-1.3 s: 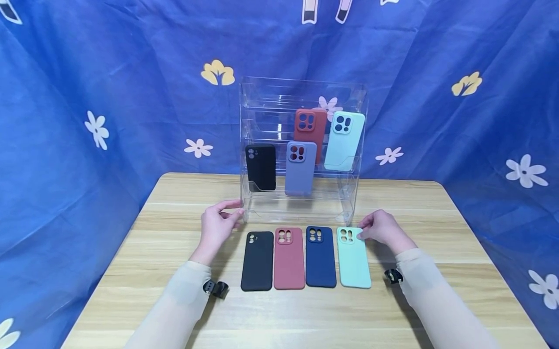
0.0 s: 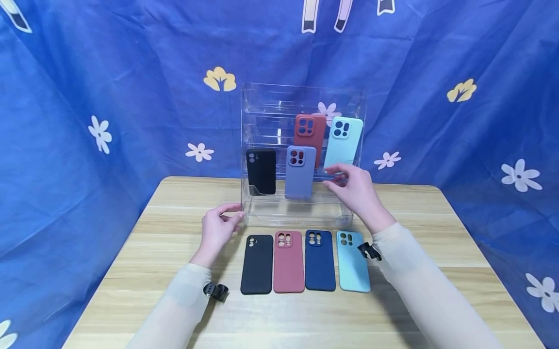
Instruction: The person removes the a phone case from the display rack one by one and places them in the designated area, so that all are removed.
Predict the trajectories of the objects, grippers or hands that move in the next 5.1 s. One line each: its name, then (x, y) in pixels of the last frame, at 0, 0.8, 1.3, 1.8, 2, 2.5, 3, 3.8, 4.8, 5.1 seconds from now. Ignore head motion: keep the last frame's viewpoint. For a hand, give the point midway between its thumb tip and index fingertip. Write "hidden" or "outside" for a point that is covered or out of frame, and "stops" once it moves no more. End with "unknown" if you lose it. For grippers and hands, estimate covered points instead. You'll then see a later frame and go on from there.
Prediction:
lavender phone case: (300, 173) (300, 173) (299, 172) (300, 173) (302, 173) (311, 168) (323, 171) (353, 198) (386, 236) (383, 247)
right hand: (310, 176) (299, 151) (299, 152) (300, 155) (302, 155) (313, 151) (328, 149) (358, 175) (387, 214) (380, 226)

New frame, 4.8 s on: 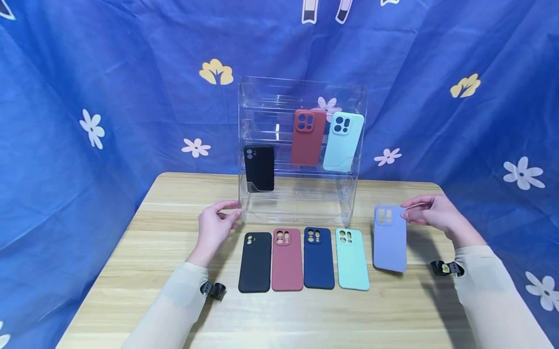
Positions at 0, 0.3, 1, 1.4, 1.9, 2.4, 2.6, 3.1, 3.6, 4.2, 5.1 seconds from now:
lavender phone case: (390, 238) (387, 250) (383, 257) (385, 252) stops
black phone case: (259, 169) (259, 169) (259, 169) (259, 169) (259, 169) (259, 169) (259, 169) (259, 169) (259, 170) (263, 171) (282, 171)
right hand: (387, 212) (380, 224) (373, 235) (376, 237) (344, 222) (292, 188) (279, 174) (257, 153) (253, 150) (259, 152) (283, 154)

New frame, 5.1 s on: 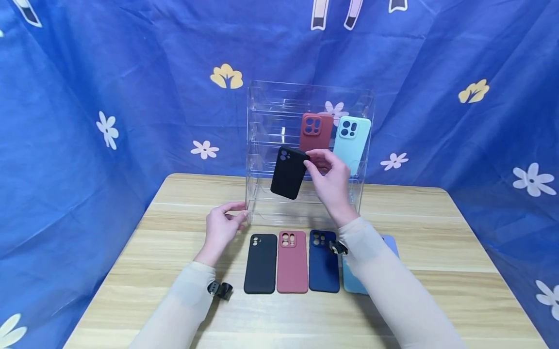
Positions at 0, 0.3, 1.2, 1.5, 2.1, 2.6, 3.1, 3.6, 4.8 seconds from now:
black phone case: (289, 174) (298, 181) (324, 191) (337, 195) (363, 209) (405, 229) (424, 255) (420, 266) (419, 267)
right hand: (291, 156) (300, 162) (329, 173) (342, 175) (372, 191) (412, 208) (420, 231) (413, 240) (380, 193)

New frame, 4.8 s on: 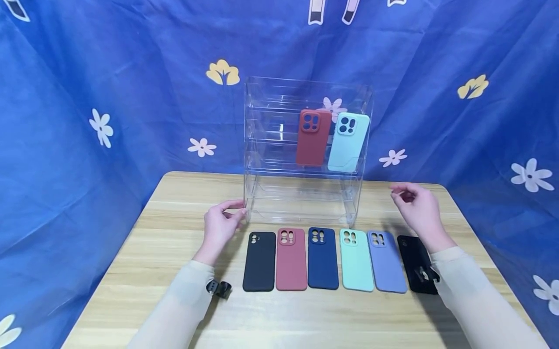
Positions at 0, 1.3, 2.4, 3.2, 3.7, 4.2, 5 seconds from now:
mint green phone case: (348, 142) (348, 143) (357, 133) (406, 138) (382, 182) (371, 201) (367, 212)
right hand: (379, 190) (351, 117) (364, 110) (414, 112) (383, 157) (367, 176) (357, 192)

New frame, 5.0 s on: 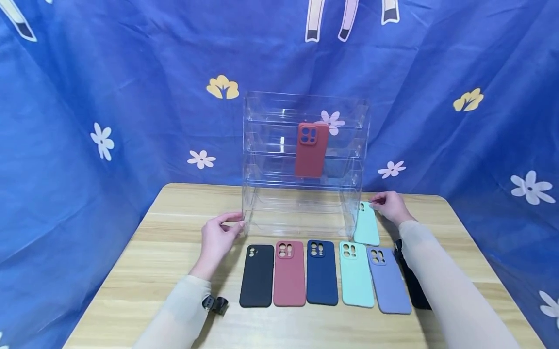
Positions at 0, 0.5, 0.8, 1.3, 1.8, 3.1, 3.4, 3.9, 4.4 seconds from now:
red phone case: (311, 150) (311, 150) (311, 150) (311, 150) (311, 150) (317, 150) (340, 136) (397, 134) (408, 172)
right hand: (357, 203) (360, 201) (365, 188) (362, 157) (330, 137) (320, 128) (349, 115) (414, 110) (418, 149)

